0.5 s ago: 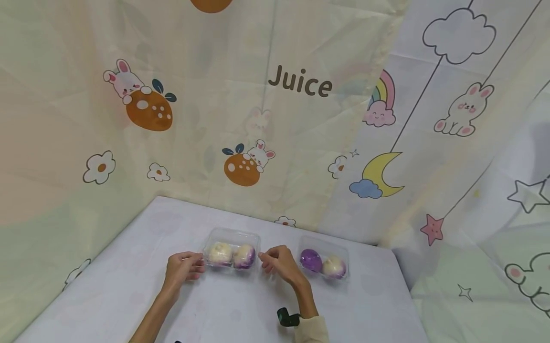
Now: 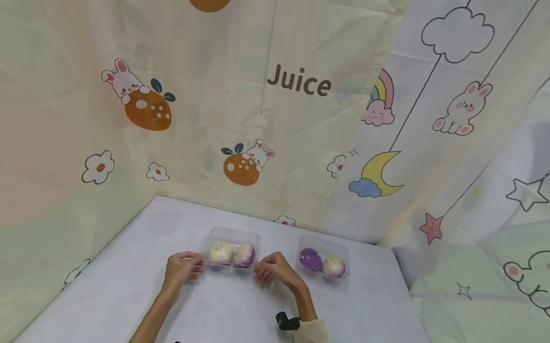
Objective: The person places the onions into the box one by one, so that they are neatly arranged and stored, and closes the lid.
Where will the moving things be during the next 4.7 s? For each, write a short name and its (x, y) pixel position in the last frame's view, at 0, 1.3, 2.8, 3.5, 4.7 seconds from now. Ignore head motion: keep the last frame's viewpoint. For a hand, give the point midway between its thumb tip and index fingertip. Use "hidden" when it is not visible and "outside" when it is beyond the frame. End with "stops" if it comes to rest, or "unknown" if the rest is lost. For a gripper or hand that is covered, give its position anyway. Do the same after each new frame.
clear plastic box with two pale onions: (232, 251) (232, 250) (232, 249) (233, 248) (239, 239)
left hand: (202, 259) (202, 260) (203, 261) (202, 261) (212, 250)

